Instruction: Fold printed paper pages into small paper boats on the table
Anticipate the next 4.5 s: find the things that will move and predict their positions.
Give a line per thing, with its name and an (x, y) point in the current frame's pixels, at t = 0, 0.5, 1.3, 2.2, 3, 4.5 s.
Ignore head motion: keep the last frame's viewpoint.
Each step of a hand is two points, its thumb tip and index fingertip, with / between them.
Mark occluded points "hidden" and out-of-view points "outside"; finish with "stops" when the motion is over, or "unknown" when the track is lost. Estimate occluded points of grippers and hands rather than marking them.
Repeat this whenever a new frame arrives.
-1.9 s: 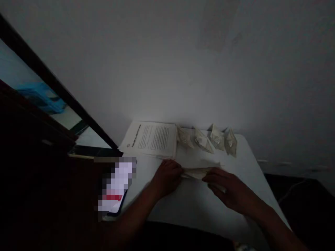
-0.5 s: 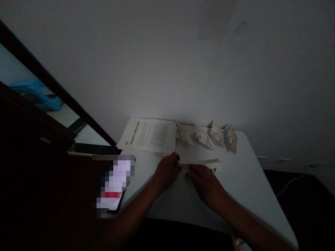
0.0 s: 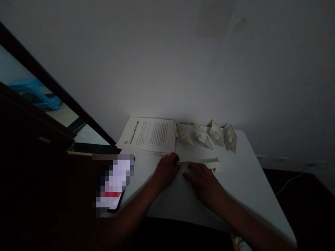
folded printed paper sheet: (195, 165) (198, 172) (202, 170) (192, 175) (191, 179) (193, 175)
left hand: (177, 167)/(179, 163) (177, 168)/(179, 164) (176, 169)/(177, 164) (198, 161)/(192, 166) (200, 164)/(200, 168) (196, 161)/(195, 170)
right hand: (194, 181)/(184, 176) (213, 178)/(206, 175) (216, 164)/(224, 151) (204, 169)/(201, 162) (204, 165)/(205, 165) (206, 164)/(206, 160)

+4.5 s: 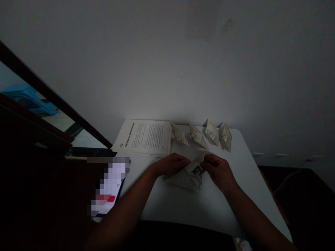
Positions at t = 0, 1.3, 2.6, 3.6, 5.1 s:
folded printed paper sheet: (188, 176) (191, 178) (179, 155) (182, 158) (180, 163)
left hand: (191, 162)/(190, 171) (193, 167)/(187, 173) (194, 166)/(190, 175) (196, 171)/(193, 177) (192, 185)/(195, 175)
right hand: (201, 165)/(201, 160) (205, 163)/(204, 161) (198, 172)/(202, 170) (198, 167)/(197, 171) (196, 169)/(195, 173)

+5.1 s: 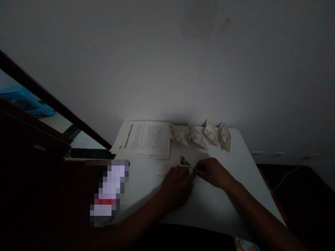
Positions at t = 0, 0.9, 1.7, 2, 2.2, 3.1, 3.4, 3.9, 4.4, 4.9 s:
left hand: (191, 186)/(195, 176) (190, 186)/(196, 176) (191, 187)/(194, 178) (190, 187)/(194, 177) (191, 187)/(194, 178) (192, 186)/(196, 179) (192, 187)/(196, 179) (192, 186)/(195, 179) (180, 181)/(182, 176) (162, 176)/(161, 170)
right hand: (195, 170)/(195, 173) (196, 168)/(196, 170) (194, 169)/(196, 172) (195, 170)/(196, 172) (195, 170)/(197, 172) (202, 178)/(205, 181) (196, 169)/(198, 173) (204, 178)/(206, 182) (195, 178)/(195, 179) (184, 179)/(185, 181)

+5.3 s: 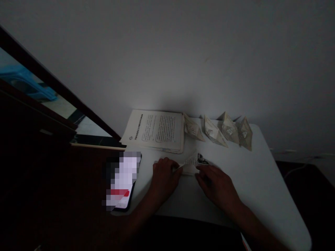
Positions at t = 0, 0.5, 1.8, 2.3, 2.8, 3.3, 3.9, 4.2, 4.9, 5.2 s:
folded printed paper sheet: (192, 164) (197, 160) (201, 161) (200, 161) (201, 160) (194, 165) (200, 164) stops
left hand: (180, 168)/(178, 169) (180, 171)/(180, 165) (181, 175)/(182, 173) (178, 171)/(178, 171) (184, 165)/(183, 165) (184, 166)/(183, 166) (186, 170)/(187, 170) (188, 174)/(190, 173) (196, 175)/(198, 168) (196, 176)/(199, 166)
right hand: (199, 176)/(196, 169) (191, 171)/(188, 168) (187, 170)/(189, 170) (187, 171)/(189, 169) (188, 172)/(188, 168) (200, 171)/(199, 168) (213, 170)/(213, 170) (211, 179)/(208, 174) (204, 177)/(205, 172) (204, 177)/(204, 173)

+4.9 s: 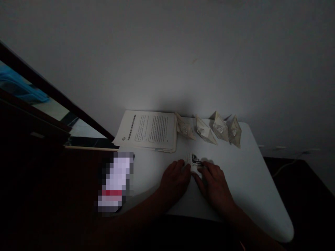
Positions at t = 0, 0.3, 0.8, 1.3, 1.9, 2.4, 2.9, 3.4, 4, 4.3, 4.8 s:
left hand: (188, 174)/(190, 166) (188, 174)/(191, 164) (188, 173)/(194, 158) (189, 171)/(194, 156) (190, 179)/(189, 160) (187, 176)/(185, 165) (186, 176)/(181, 165) (187, 176)/(186, 163) (186, 175)/(186, 162) stops
right hand: (196, 175)/(197, 171) (196, 175)/(196, 171) (196, 174)/(192, 165) (195, 172)/(192, 168) (203, 173)/(201, 163) (198, 176)/(197, 162) (196, 177)/(196, 161) stops

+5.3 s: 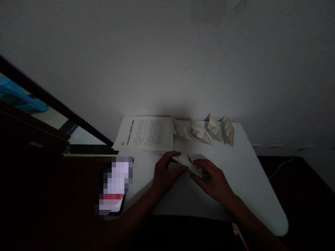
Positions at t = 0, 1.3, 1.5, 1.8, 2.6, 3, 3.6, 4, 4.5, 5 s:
folded printed paper sheet: (187, 164) (189, 162) (189, 160) (198, 166) (193, 190) (192, 181) (181, 165) (183, 164) (180, 168) (180, 169)
left hand: (185, 168)/(180, 155) (189, 160)/(187, 158) (192, 163)/(192, 155) (187, 163)/(189, 142) (188, 155)/(199, 170) (191, 161)/(196, 160) (174, 146)/(179, 149) (177, 151)/(178, 151) (186, 171)/(184, 163) (187, 173)/(184, 165)
right hand: (194, 176)/(193, 164) (193, 173)/(190, 166) (192, 170)/(189, 168) (199, 164)/(194, 162) (204, 217)/(182, 187) (194, 185)/(182, 172) (192, 187)/(195, 158) (190, 178)/(190, 163) (191, 177)/(191, 169) (193, 175)/(191, 176)

